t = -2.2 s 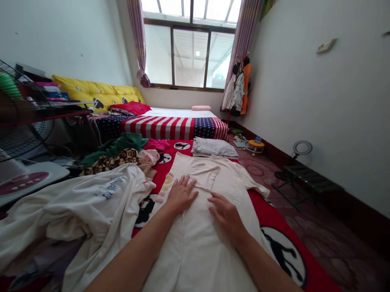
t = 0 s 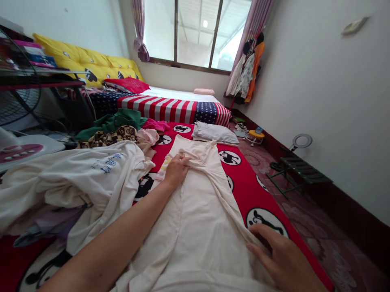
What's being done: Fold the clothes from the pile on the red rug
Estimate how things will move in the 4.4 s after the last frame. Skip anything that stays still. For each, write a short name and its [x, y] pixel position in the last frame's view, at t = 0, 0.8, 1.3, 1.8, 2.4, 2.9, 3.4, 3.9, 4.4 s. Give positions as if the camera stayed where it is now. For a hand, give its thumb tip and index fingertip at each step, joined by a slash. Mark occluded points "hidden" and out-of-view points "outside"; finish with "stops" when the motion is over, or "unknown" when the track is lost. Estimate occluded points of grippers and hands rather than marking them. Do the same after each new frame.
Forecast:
cream T-shirt with yellow and pink letters: [200, 209] [190, 203] [196, 186] [197, 179] stops
left hand: [188, 166]/[192, 159] [189, 148]/[189, 144] [191, 155]/[190, 149] [194, 159]/[197, 154] [185, 158]/[189, 149] [184, 159]/[189, 151] [184, 160]/[189, 150] [184, 158]/[186, 148] [182, 154]/[183, 148]
right hand: [251, 244]/[247, 235] [200, 268]/[193, 255] [217, 159]/[218, 160] [201, 148]/[202, 145] [211, 144]/[212, 141] [216, 147]/[219, 148] [193, 149]/[192, 148] [186, 148]/[187, 145] [198, 141]/[197, 137]

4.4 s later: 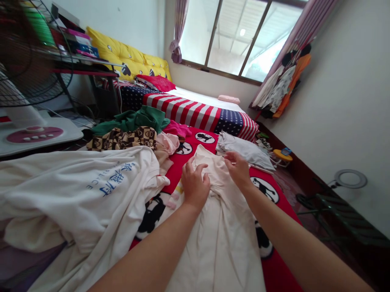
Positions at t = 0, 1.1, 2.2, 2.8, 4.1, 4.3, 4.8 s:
cream T-shirt with yellow and pink letters: [221, 213] [220, 218] [210, 220] [212, 213] [216, 210] stops
left hand: [204, 174]/[208, 166] [216, 186]/[207, 170] [213, 180]/[205, 171] [221, 170]/[216, 160] stops
right hand: [226, 160]/[224, 155] [233, 173]/[242, 169] [225, 168]/[237, 164] [226, 169]/[237, 164] [253, 166]/[253, 167] [247, 181]/[253, 189] [247, 185]/[251, 191]

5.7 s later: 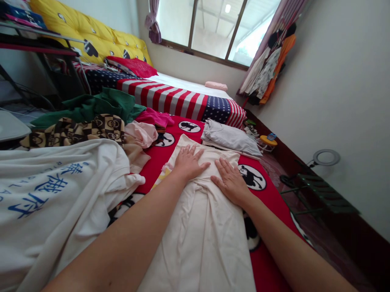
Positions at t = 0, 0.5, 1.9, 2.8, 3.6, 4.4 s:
cream T-shirt with yellow and pink letters: [204, 208] [193, 234] [208, 205] [203, 269] [188, 243] [185, 254]
left hand: [210, 163]/[202, 149] [204, 171]/[200, 156] unknown
right hand: [210, 177]/[214, 162] [213, 182]/[220, 168] [246, 189]/[237, 194] outside/[248, 257] [210, 190]/[206, 180] [201, 207]/[202, 207]

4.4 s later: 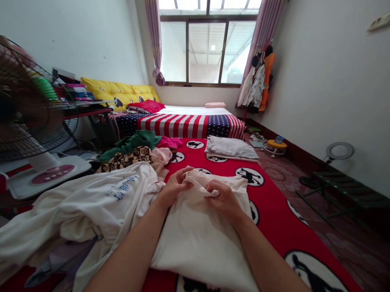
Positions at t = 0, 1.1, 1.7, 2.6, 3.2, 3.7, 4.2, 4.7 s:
cream T-shirt with yellow and pink letters: [200, 225] [201, 224] [218, 226] [217, 227] stops
left hand: [195, 184]/[194, 168] [191, 178]/[188, 171] [211, 189]/[215, 180] [212, 202]/[215, 198] [212, 205]/[220, 201] [213, 199]/[223, 200] [213, 195]/[220, 195] [214, 195]/[221, 195]
right hand: [207, 196]/[207, 196] [214, 185]/[214, 181] [242, 184]/[240, 186] [228, 199]/[223, 192] [226, 193]/[226, 185] [224, 200]/[221, 197] [235, 192]/[234, 190] [224, 193]/[221, 197]

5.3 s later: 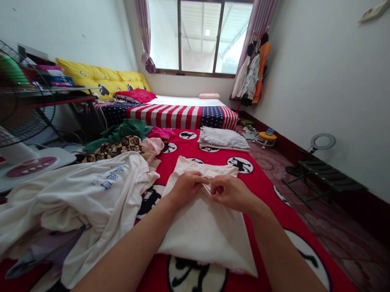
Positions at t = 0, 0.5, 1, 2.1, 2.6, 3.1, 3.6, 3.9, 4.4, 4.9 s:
left hand: [200, 183]/[210, 184] [203, 183]/[209, 185] [204, 181]/[209, 182] [200, 184]/[206, 182] [201, 184]/[205, 184] [204, 183]/[205, 182] [203, 181]/[209, 171] [203, 180]/[209, 171] [200, 171]/[203, 168] [180, 174]/[175, 176]
right hand: [213, 198]/[213, 196] [215, 200]/[215, 193] [224, 185]/[232, 188] [218, 193]/[218, 196] [222, 193]/[220, 195] [230, 175]/[230, 174] [228, 173]/[223, 171] [220, 176]/[222, 175] [218, 180]/[220, 178] [222, 177]/[222, 168]

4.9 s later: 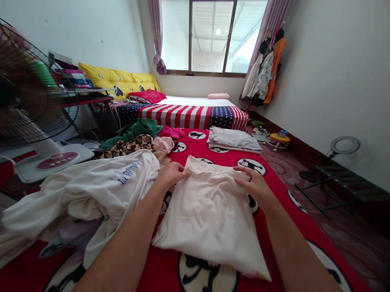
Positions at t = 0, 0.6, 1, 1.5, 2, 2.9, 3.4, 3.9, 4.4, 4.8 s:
cream T-shirt with yellow and pink letters: [211, 213] [212, 216] [211, 212] [211, 210] [211, 201] [213, 203] [213, 201] [213, 201] [209, 200] [210, 202]
left hand: [189, 173]/[185, 175] [194, 192]/[199, 187] [192, 171]/[188, 171] [194, 177]/[194, 173] [192, 165]/[186, 154] [212, 178]/[209, 166] [207, 179]/[204, 167] [210, 208]/[210, 195] [247, 216]/[240, 189] [249, 225]/[243, 194]
right hand: [233, 178]/[233, 170] [226, 210]/[219, 207] [234, 187]/[235, 186] [235, 177]/[234, 174] [244, 174]/[248, 167] [226, 179]/[232, 170] [229, 179]/[239, 170] [254, 260]/[249, 241] [256, 259]/[253, 267] [254, 187]/[257, 193]

